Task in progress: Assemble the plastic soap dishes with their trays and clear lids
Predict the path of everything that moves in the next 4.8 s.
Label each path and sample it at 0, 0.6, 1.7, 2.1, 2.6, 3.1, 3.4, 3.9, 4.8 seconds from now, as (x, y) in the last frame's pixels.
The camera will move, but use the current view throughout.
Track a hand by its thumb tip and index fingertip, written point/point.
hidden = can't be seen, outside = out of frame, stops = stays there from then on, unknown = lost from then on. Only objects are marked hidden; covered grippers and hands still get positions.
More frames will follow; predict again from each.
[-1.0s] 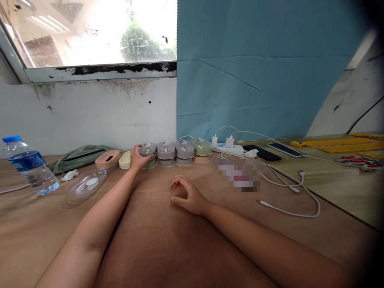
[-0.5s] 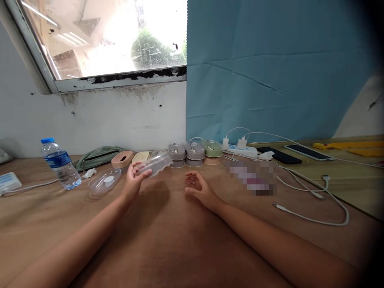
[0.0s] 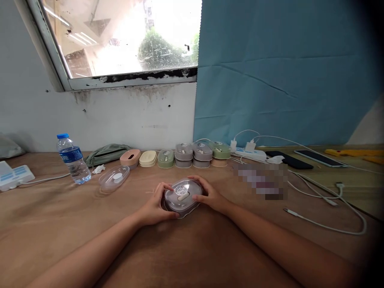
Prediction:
gray slotted soap dish tray: (182, 200) (179, 198) (180, 198) (179, 198) (179, 198) (179, 198) (180, 198) (182, 197) (180, 190)
clear soap dish lid: (182, 193) (177, 189) (145, 168) (116, 172) (115, 176) (115, 175) (116, 176) (121, 174) (121, 174)
left hand: (177, 217)/(173, 192) (170, 193)/(165, 187) (141, 177)/(149, 176) (109, 176)/(113, 174) (113, 182)/(114, 182) (113, 183)/(114, 182) (111, 183)/(113, 182) (179, 217)/(177, 188) (173, 196)/(166, 192)
right hand: (192, 197)/(189, 178) (190, 205)/(188, 175) (189, 205)/(186, 183) (189, 204)/(185, 185) (189, 204)/(186, 185) (190, 214)/(182, 182) (189, 214)/(183, 182) (190, 213)/(188, 181) (191, 199)/(190, 175)

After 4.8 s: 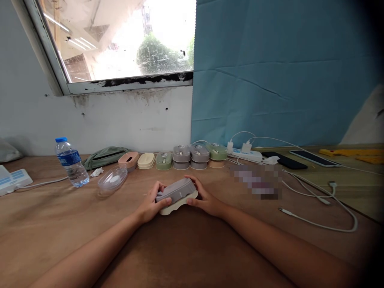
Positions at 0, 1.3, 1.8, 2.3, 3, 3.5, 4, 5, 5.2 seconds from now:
gray slotted soap dish tray: (176, 191) (130, 154) (131, 155) (131, 154) (130, 154) (126, 156) stops
cream soap dish base: (179, 204) (178, 200) (178, 200) (178, 200) (178, 200) (184, 189) (155, 149) (148, 156) (148, 156)
left hand: (170, 197)/(163, 194) (136, 158)/(119, 153) (136, 158)/(121, 151) unknown
right hand: (188, 200)/(186, 177) (188, 212)/(185, 180) (188, 212)/(185, 180) (188, 212)/(185, 181) (188, 213)/(185, 181) (192, 190)/(192, 182) (193, 185)/(195, 173) (189, 193)/(189, 186) (189, 193)/(189, 187)

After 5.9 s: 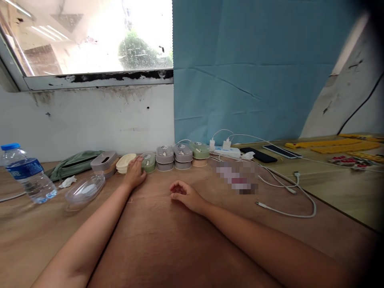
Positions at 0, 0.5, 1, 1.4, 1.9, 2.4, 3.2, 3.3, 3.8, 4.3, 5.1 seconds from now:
green slotted soap dish tray: (148, 164) (145, 186) (152, 204) (154, 202) (153, 213) (153, 209) (150, 206) stops
clear soap dish lid: (148, 158) (144, 176) (152, 196) (154, 194) (153, 200) (143, 201) (135, 196) (110, 179) (72, 190) (76, 187) (79, 187)
left hand: (143, 171)/(144, 160) (147, 193)/(144, 182) (160, 211)/(151, 189) (162, 214)/(149, 188) (157, 206)/(148, 187) (129, 204)/(148, 196) (138, 201)/(145, 194) (122, 188)/(128, 179) (85, 191)/(88, 183) (92, 190)/(91, 192) (91, 192)/(90, 192)
right hand: (171, 196)/(171, 190) (172, 195)/(172, 189) (177, 198)/(169, 186) (177, 201)/(167, 182) (175, 202)/(167, 180) (174, 199)/(169, 180) (172, 202)/(168, 178) (172, 202)/(168, 179) (173, 202)/(168, 183) (173, 203)/(167, 186) (173, 208)/(163, 197)

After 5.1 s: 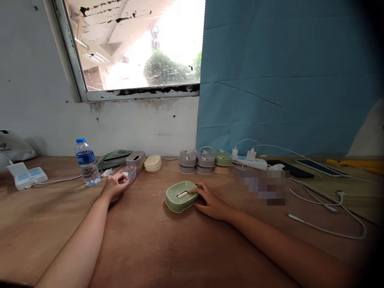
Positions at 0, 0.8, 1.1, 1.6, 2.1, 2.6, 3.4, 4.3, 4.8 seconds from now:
green slotted soap dish tray: (182, 196) (181, 193) (181, 192) (181, 190) (184, 181) (187, 178) (145, 177) stops
cream soap dish base: (182, 203) (182, 200) (181, 199) (182, 199) (179, 195) (191, 204) (191, 204) (191, 204) (188, 195)
left hand: (128, 181)/(127, 181) (181, 207)/(176, 182) (181, 208)/(172, 178) (179, 207)/(172, 181) (176, 205)/(167, 177) (178, 199)/(174, 178) (152, 186)/(155, 178) (161, 190)/(163, 182) (175, 206)/(179, 202)
right hand: (197, 205)/(189, 193) (194, 202)/(192, 196) (194, 201)/(192, 196) (194, 198)/(194, 194) (195, 194)/(197, 192) (199, 188)/(198, 184) (203, 190)/(199, 183) (203, 193)/(199, 192) (206, 186)/(204, 187)

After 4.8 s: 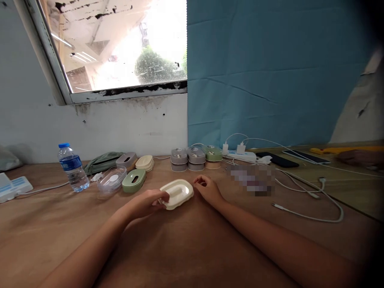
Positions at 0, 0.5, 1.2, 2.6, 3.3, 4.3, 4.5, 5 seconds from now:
cream soap dish base: (176, 194) (144, 153) (148, 159) (144, 159) stops
gray slotted soap dish tray: (179, 158) (179, 158) (179, 158) (172, 176) (180, 201) stops
clear soap dish lid: (179, 152) (179, 152) (179, 152) (170, 171) (179, 193) (165, 183) (161, 182) (108, 166)
cream soap dish base: hidden hidden hidden (176, 183) (180, 209) stops
left hand: (164, 206)/(168, 202) (146, 159)/(147, 156) (146, 163)/(148, 157) (170, 186)/(161, 171) (173, 211)/(172, 193) (164, 197)/(167, 194) (161, 192)/(167, 187) (113, 176)/(114, 171)
right hand: (196, 184)/(194, 184) (197, 185)/(194, 185) (197, 185)/(194, 185) (196, 182)/(194, 181) (191, 184)/(191, 182) (189, 187)/(188, 183) stops

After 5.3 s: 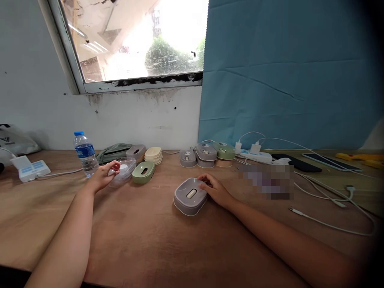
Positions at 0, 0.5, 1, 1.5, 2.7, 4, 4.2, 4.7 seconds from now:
gray slotted soap dish tray: (191, 196) (191, 196) (191, 196) (190, 192) (183, 181) (145, 167) stops
cream soap dish base: (191, 204) (191, 204) (191, 204) (192, 200) (185, 190) (188, 188) stops
left hand: (121, 172)/(120, 169) (121, 173)/(120, 168) (182, 201)/(184, 192) (187, 209)/(190, 197) (179, 191)/(176, 181) (146, 175)/(148, 166) stops
right hand: (200, 184)/(198, 180) (200, 184)/(198, 180) (198, 189)/(194, 179) (201, 181)/(196, 176) (201, 179)/(199, 172) (203, 179)/(201, 173) stops

